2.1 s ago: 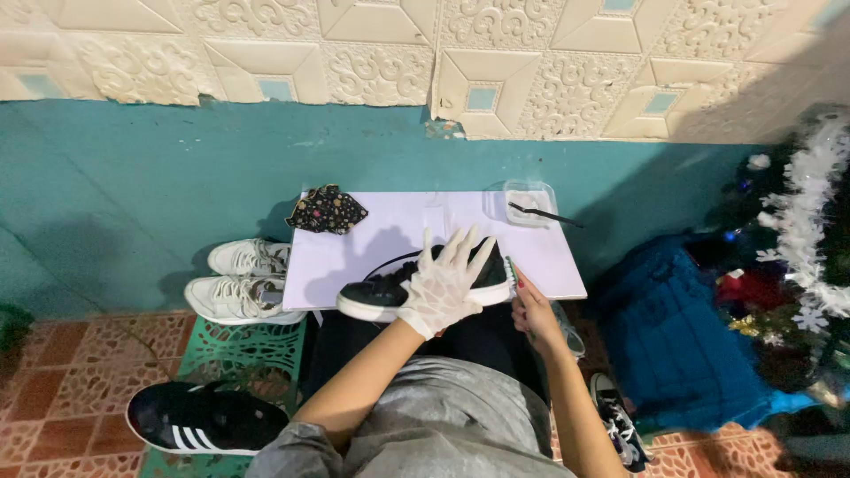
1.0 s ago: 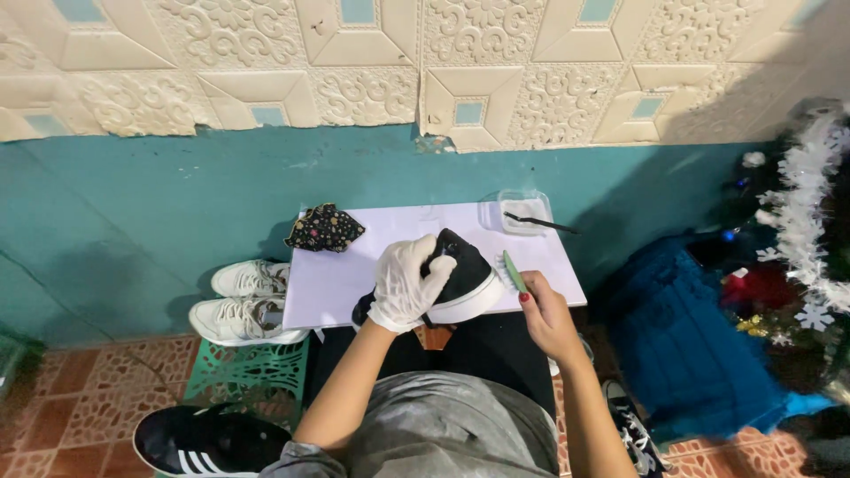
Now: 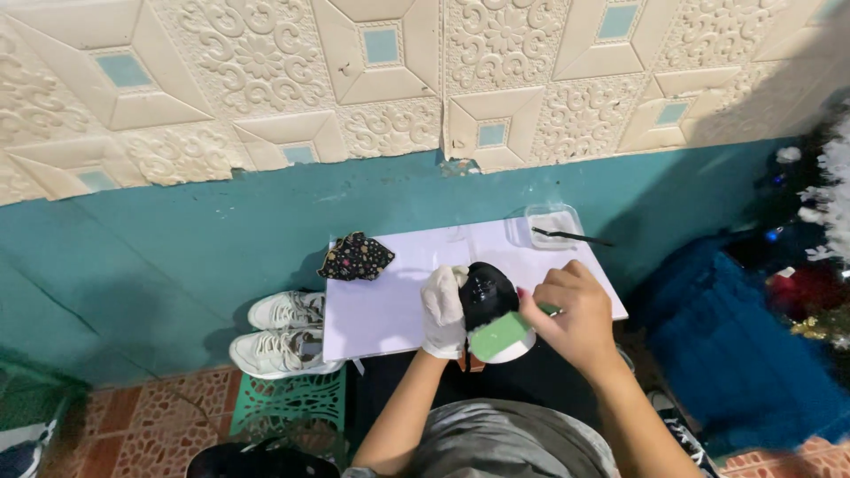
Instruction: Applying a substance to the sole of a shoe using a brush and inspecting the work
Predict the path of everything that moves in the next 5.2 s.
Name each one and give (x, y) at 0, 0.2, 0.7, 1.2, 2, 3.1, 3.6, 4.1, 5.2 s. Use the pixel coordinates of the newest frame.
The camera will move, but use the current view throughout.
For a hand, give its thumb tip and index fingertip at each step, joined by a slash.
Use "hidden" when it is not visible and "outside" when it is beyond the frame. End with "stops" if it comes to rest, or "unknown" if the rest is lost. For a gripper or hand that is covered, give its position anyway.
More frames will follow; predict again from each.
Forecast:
black sneaker with white stripes: (489, 305) (490, 311) (506, 291) (504, 258) (462, 238) (467, 250) (450, 242) (434, 227) (437, 300)
green scrub brush: (510, 331) (511, 294) (525, 243) (520, 212) (489, 211) (501, 223) (487, 221) (463, 219) (465, 271)
left hand: (455, 279)/(466, 281) (446, 263)/(474, 273) (461, 247)/(481, 260) (458, 220)/(476, 233) (421, 200)/(448, 212) (443, 245)/(423, 223) (424, 214)/(425, 235) (414, 198)/(397, 223) (398, 297)/(390, 283)
right hand: (519, 289)/(540, 317) (533, 260)/(551, 289) (539, 208)/(561, 228) (530, 181)/(543, 200) (490, 189)/(519, 201) (490, 196)/(512, 208) (494, 196)/(507, 218) (466, 190)/(491, 203) (488, 286)/(492, 300)

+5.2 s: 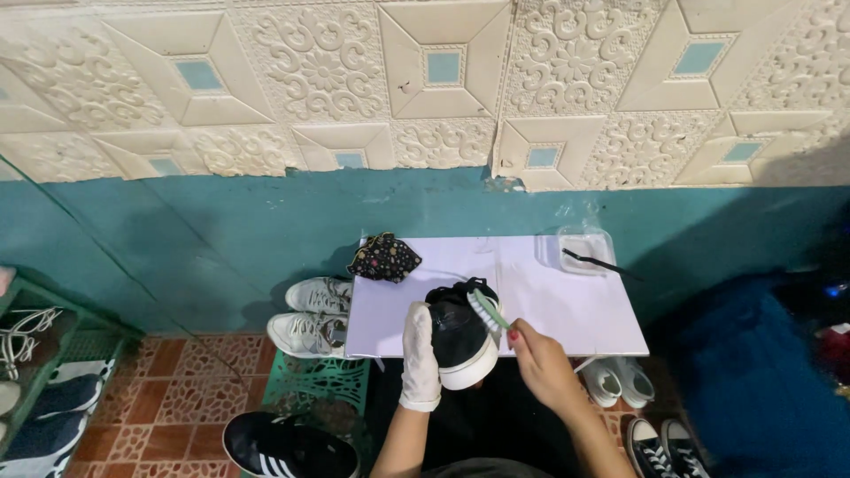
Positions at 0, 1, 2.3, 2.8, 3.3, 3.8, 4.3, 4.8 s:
black sneaker with white stripes: (460, 332) (467, 356) (466, 365) (460, 368) (458, 368) (456, 366) (438, 354) (431, 352)
green scrub brush: (491, 315) (487, 389) (482, 385) (482, 364) (497, 341) (516, 334) (515, 327) (512, 324)
left hand: (422, 326)/(415, 307) (425, 352)/(424, 318) (435, 362)/(438, 335) (420, 360)/(428, 354) (425, 365)/(401, 373) (419, 361)/(394, 366) (387, 348)/(384, 338) (378, 349)/(388, 340)
right hand: (512, 334)/(515, 347) (512, 390)/(496, 371) (512, 401)/(496, 367) (507, 382)/(492, 349) (519, 355)/(506, 330) (536, 346)/(525, 323) (536, 342)/(525, 316) (534, 338)/(523, 313)

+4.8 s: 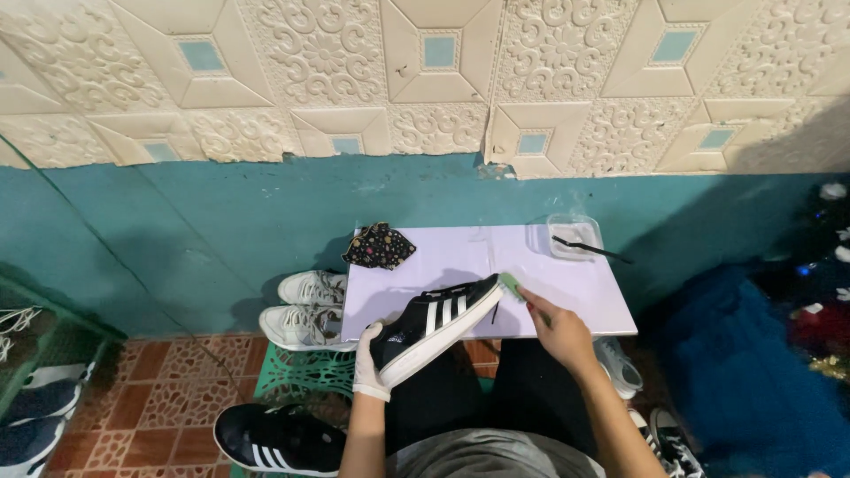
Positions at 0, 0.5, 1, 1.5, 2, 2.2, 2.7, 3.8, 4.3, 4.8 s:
black sneaker with white stripes: (433, 328) (439, 325) (441, 320) (451, 317) (479, 273) (475, 257) stops
green scrub brush: (514, 288) (575, 249) (589, 236) (589, 242) stops
black toothbrush: (591, 248) (591, 248) (591, 248) (591, 248) (586, 240) (586, 238) (593, 235) (601, 218) (598, 227) (599, 226)
left hand: (381, 325)/(390, 317) (387, 321)/(393, 317) (388, 310)/(395, 317) (404, 312)/(403, 311) (450, 257)/(433, 264) (438, 246)/(430, 252) (476, 301)/(419, 244) (471, 295)/(429, 251) stops
right hand: (533, 311)/(521, 288) (579, 265)/(586, 260) (603, 238)/(603, 224) (597, 262)/(619, 243) (592, 259)/(589, 242) (586, 259)/(585, 242) (595, 250)/(584, 232) (600, 242)/(594, 233) (596, 244)/(584, 218) (598, 246)/(589, 226)

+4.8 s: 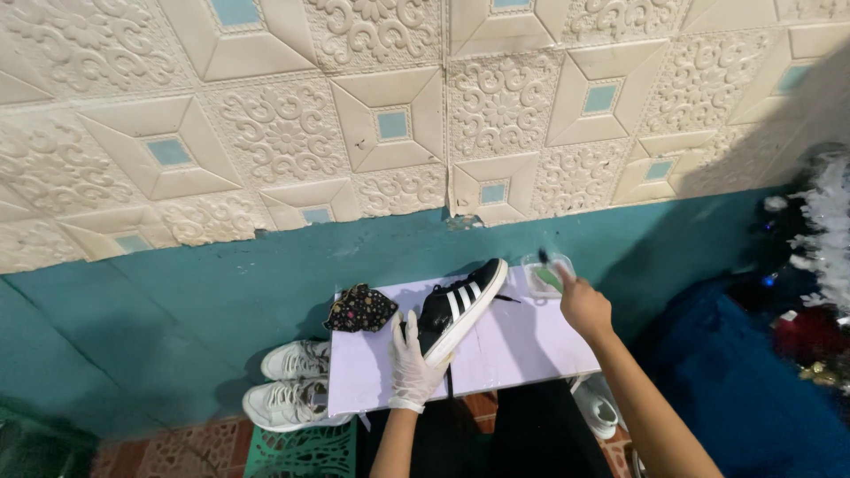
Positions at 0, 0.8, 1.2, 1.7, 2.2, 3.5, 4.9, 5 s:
black toothbrush: (555, 272) (526, 303) (489, 325) (478, 355) (471, 362) (476, 373) (498, 334) (487, 351)
left hand: (454, 352)/(409, 312) (456, 356)/(414, 316) (456, 360)/(419, 318) (456, 358)/(418, 317) (454, 363)/(421, 311) (455, 363)/(421, 313) (460, 342)/(425, 302) (458, 341)/(425, 303)
right hand: (568, 284)/(557, 266) (529, 331)/(533, 306) (502, 360)/(500, 325) (499, 378)/(487, 350) (493, 384)/(478, 366) (491, 385)/(476, 368) (510, 350)/(500, 328) (500, 359)/(487, 342)

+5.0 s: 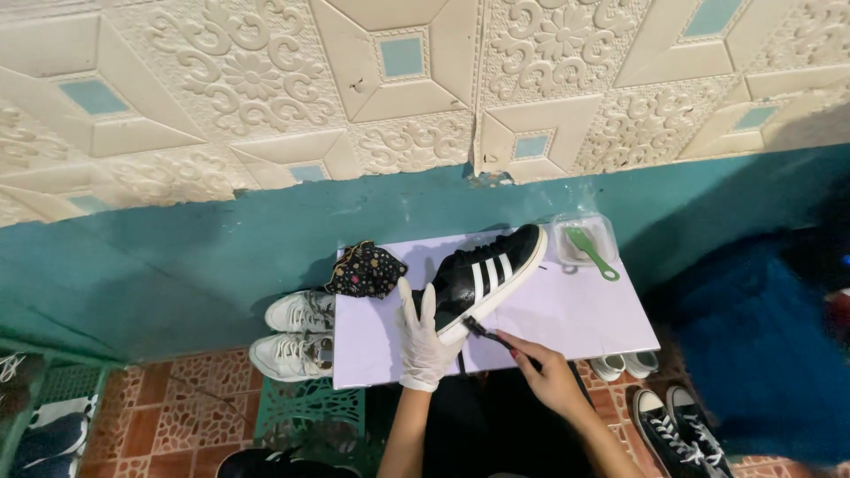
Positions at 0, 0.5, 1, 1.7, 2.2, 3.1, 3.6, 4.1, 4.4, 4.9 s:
black sneaker with white stripes: (479, 280) (469, 273) (476, 275) (477, 275) (472, 275) (483, 302) (479, 311) (480, 310) (480, 311) (483, 317)
black toothbrush: (499, 340) (513, 312) (534, 289) (515, 308) (537, 293) (559, 306) (539, 327) (537, 329) (533, 332) (524, 337)
left hand: (466, 326)/(429, 287) (463, 318)/(418, 280) (460, 322)/(428, 285) (459, 322)/(427, 284) (461, 325)/(420, 278) (457, 346)/(421, 299) (455, 354)/(420, 306) (454, 354)/(421, 306) (455, 353)/(421, 306) (460, 357)/(407, 303)
right hand: (514, 354)/(500, 332) (529, 335)/(517, 308) (547, 312)/(540, 285) (531, 328)/(520, 301) (545, 306)/(540, 290) (566, 319)/(562, 303) (548, 339)/(540, 329) (548, 348)/(539, 337) (544, 350)/(534, 339) (534, 357)/(522, 348)

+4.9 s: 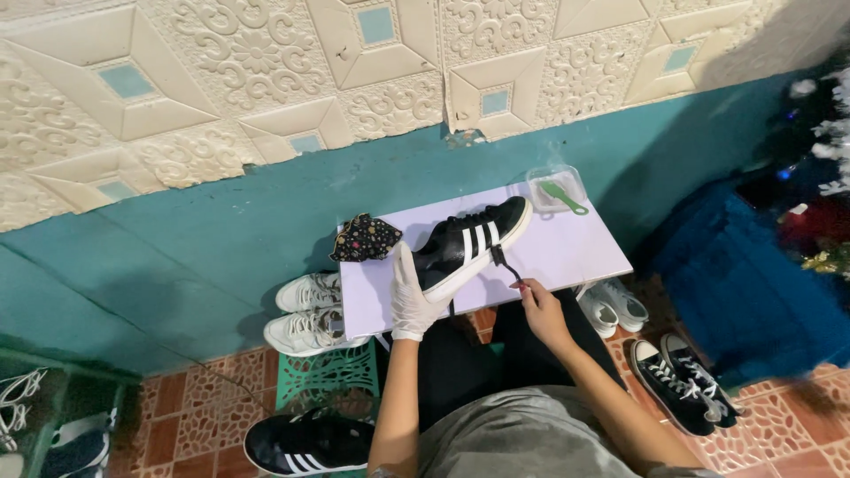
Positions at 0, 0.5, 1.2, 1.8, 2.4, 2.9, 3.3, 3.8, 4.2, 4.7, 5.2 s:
black toothbrush: (513, 272) (507, 274) (501, 282) (513, 273) (506, 274) (493, 280) (517, 267) (531, 260) (517, 268) (525, 255) (532, 252)
right hand: (523, 288)/(512, 283) (519, 289)/(510, 285) (513, 296)/(508, 285) (528, 289)/(521, 277) (516, 292)/(510, 276) (504, 295)/(496, 276) (528, 282)/(519, 262) (542, 274)/(535, 255) (530, 283)/(520, 264) (542, 274)/(531, 259) (551, 265)/(537, 253)

